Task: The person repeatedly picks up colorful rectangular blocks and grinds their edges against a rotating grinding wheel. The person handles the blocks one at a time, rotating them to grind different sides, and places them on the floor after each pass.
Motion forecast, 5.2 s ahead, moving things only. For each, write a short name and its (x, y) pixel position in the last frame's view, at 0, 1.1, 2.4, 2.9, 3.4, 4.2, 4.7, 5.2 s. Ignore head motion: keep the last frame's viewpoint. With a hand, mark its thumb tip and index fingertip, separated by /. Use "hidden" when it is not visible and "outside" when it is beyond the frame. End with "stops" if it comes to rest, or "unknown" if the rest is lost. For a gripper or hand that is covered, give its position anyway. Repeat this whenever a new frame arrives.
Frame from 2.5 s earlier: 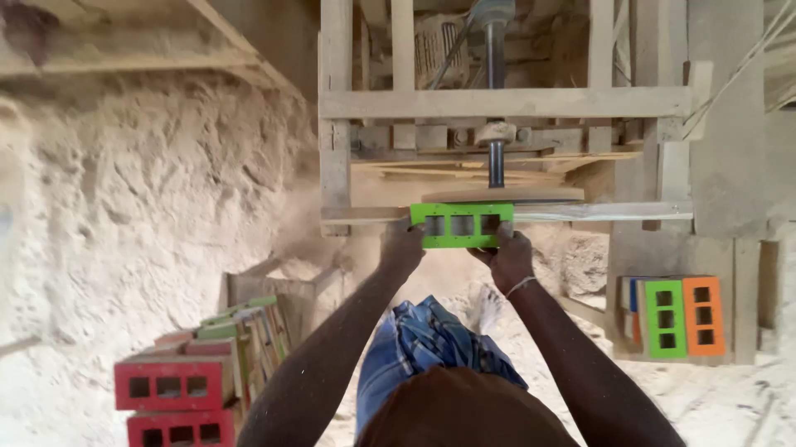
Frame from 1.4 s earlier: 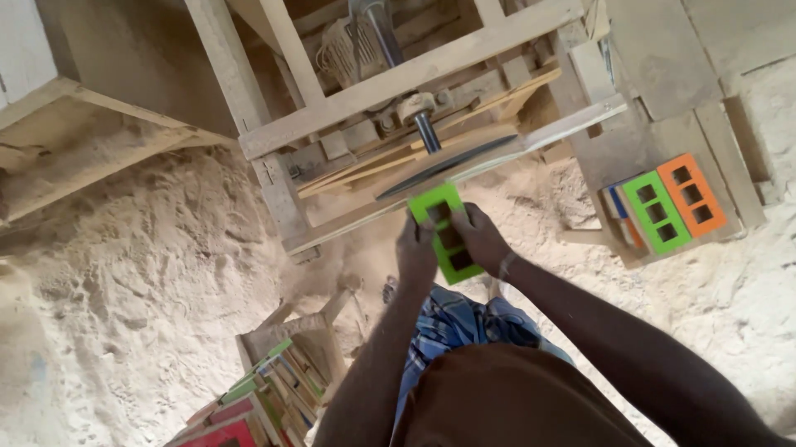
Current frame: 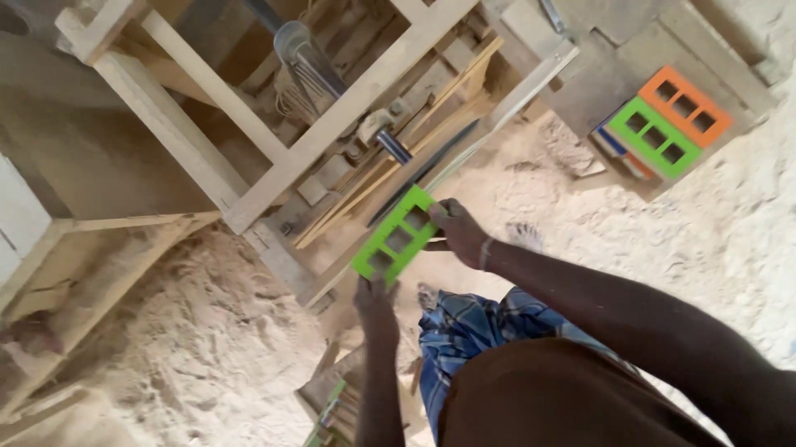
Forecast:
green block with three square holes: (396, 237) (474, 158) (409, 223) (473, 146) (391, 220) (538, 133) hidden hidden
red block with three square holes: outside outside outside outside hidden hidden hidden (251, 446)
left hand: (375, 278)/(376, 266) (456, 182)/(452, 180) (365, 248)/(371, 244) (421, 180)/(413, 185) (362, 264)/(365, 264) (528, 200)/(518, 187) (436, 371)/(412, 363) (243, 429)/outside
right hand: (430, 209)/(429, 215) (521, 123)/(508, 137) (430, 196)/(431, 207) (482, 167)/(483, 138) (419, 202)/(415, 196) (595, 93)/(615, 79) unknown

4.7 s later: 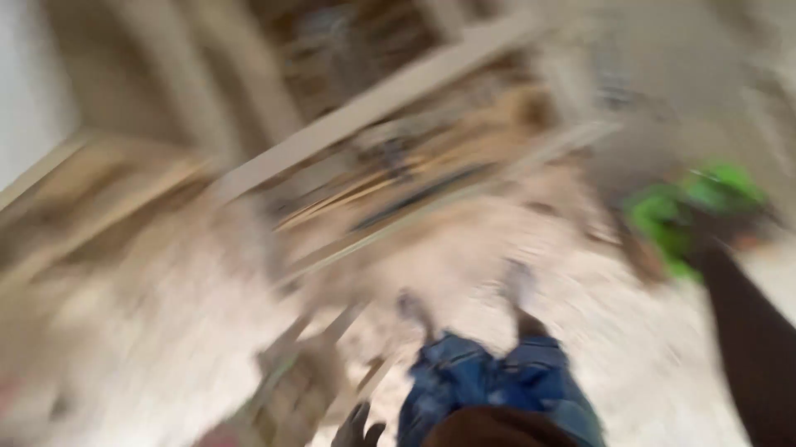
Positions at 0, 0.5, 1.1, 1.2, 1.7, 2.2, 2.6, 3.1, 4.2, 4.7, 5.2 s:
red block with three square holes: hidden (167, 411) (228, 368) (334, 338) (389, 235) (417, 209) (437, 245) (362, 240) (407, 232) (479, 206) (593, 249)
left hand: (386, 413)/(369, 392) (197, 375)/(180, 405) (343, 344)/(281, 340) (390, 342)/(338, 325) (395, 216)/(401, 219) (428, 193)/(427, 203) (447, 239)/(446, 220) (342, 264)/(354, 267) (383, 251)/(391, 246) (458, 251)/(452, 225) (514, 266)/(490, 235)

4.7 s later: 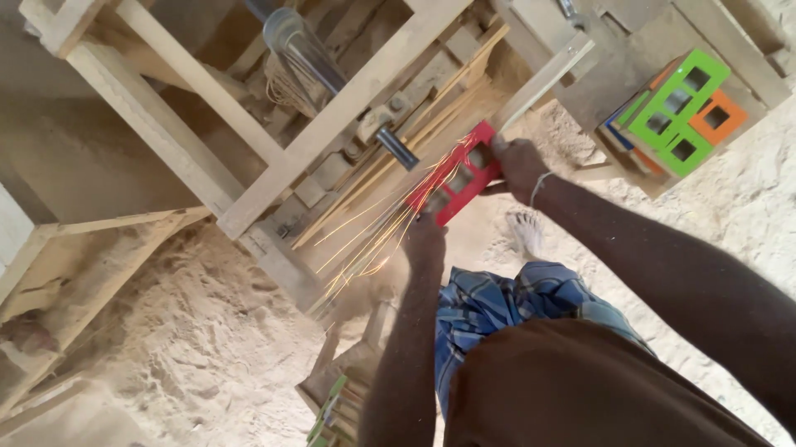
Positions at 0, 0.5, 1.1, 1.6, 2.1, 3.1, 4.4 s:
red block with three square holes: (456, 178) (520, 165) (478, 233) (403, 234) (472, 142) (429, 219) (378, 248)
left hand: (446, 221)/(430, 200) (512, 217)/(477, 199) (453, 290)/(430, 268) (363, 280)/(365, 270) (413, 193)/(410, 188) (380, 221)/(383, 220) (350, 284)/(355, 276)
right hand: (495, 133)/(486, 151) (605, 129)/(575, 129) (531, 260)/(552, 212) (415, 211)/(410, 220) (478, 126)/(471, 136) (405, 196)/(410, 208) (406, 219)/(407, 227)

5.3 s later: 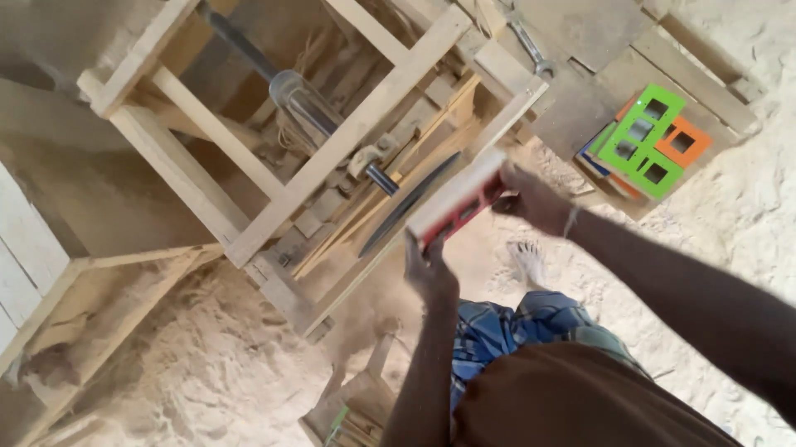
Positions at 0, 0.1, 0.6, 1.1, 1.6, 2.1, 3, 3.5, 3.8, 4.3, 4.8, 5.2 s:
red block with three square holes: (459, 201) (439, 212) (380, 235) (543, 176) (575, 210) (577, 240) (659, 134) stops
red block with three square holes: hidden hidden hidden hidden hidden hidden hidden outside outside (395, 283) (391, 240) (420, 207)
left hand: (431, 233)/(412, 221) (413, 256)/(386, 245) (352, 278)/(359, 273) (508, 212)/(516, 219) (560, 267)/(535, 227) (574, 258)/(568, 240) (434, 361)/(418, 363) outside (364, 395)/(323, 429) (383, 264)/(389, 260) (386, 228)/(387, 227) (416, 194)/(416, 199)
right hand: (501, 160)/(485, 179) (489, 188)/(476, 189) (407, 209)/(405, 202) (577, 169)/(602, 127) (585, 251)/(646, 190) (589, 278)/(643, 219) (649, 117)/(690, 108) unknown

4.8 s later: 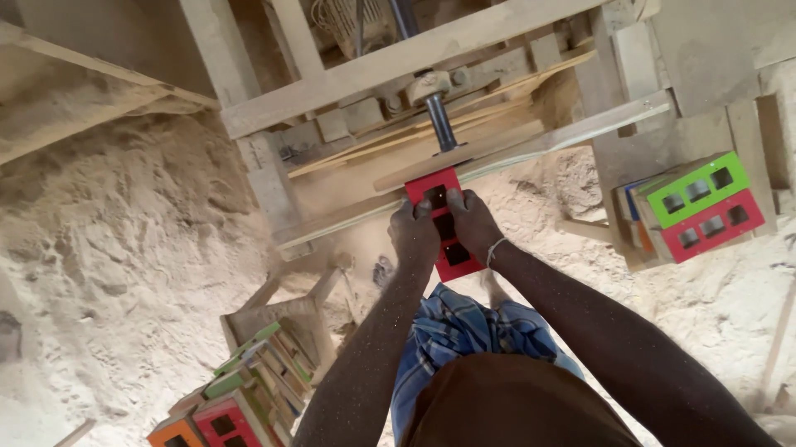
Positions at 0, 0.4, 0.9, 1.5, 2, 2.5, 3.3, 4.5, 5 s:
red block with three square holes: (445, 225) (492, 203) (435, 274) (406, 215) (510, 180) (494, 261) (454, 224) (379, 356) (462, 320)
left hand: (425, 200)/(422, 199) (475, 180)/(469, 183) (398, 291)/(376, 271) (371, 233)/(376, 229) (471, 196)/(468, 192) (470, 278)/(460, 251) (432, 207)/(433, 208) (375, 380)/(353, 372) (434, 351)/(435, 330)
right hand: (452, 189)/(449, 203) (502, 170)/(493, 187) (474, 261)/(472, 242) (454, 195)/(447, 204) (563, 162)/(539, 174) (513, 278)/(529, 235) (464, 193)/(463, 206) (567, 293)/(565, 269) (536, 321)/(529, 277)

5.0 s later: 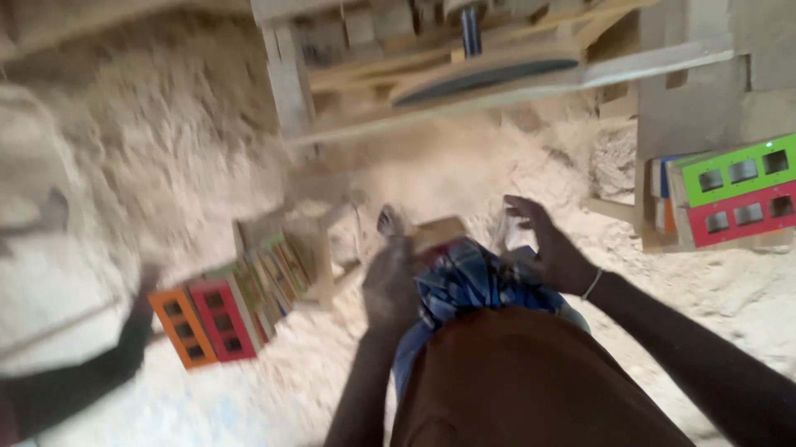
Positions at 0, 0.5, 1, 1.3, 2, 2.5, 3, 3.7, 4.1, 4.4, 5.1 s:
red block with three square holes: (435, 241) (382, 170) (385, 150) (402, 134) (465, 150) (428, 188) (399, 168) (486, 140) (464, 182) (431, 170) (470, 117)
left hand: (404, 266)/(407, 246) (341, 190)/(348, 183) (343, 150)/(352, 149) (358, 137)/(364, 140) (412, 166)/(405, 144) (384, 208)/(366, 177) (357, 182)/(365, 177) (445, 151)/(446, 146) (415, 211)/(397, 184) (390, 192)/(378, 184) (420, 124)/(420, 124)
right hand: (509, 256)/(510, 213) (435, 161)/(427, 166) (434, 142)/(424, 154) (453, 125)/(438, 139) (535, 138)/(507, 139) (491, 197)/(496, 152) (452, 155)/(443, 160) (535, 121)/(524, 139) (536, 179)/(525, 176) (480, 157)/(479, 149) (514, 114)/(514, 110)

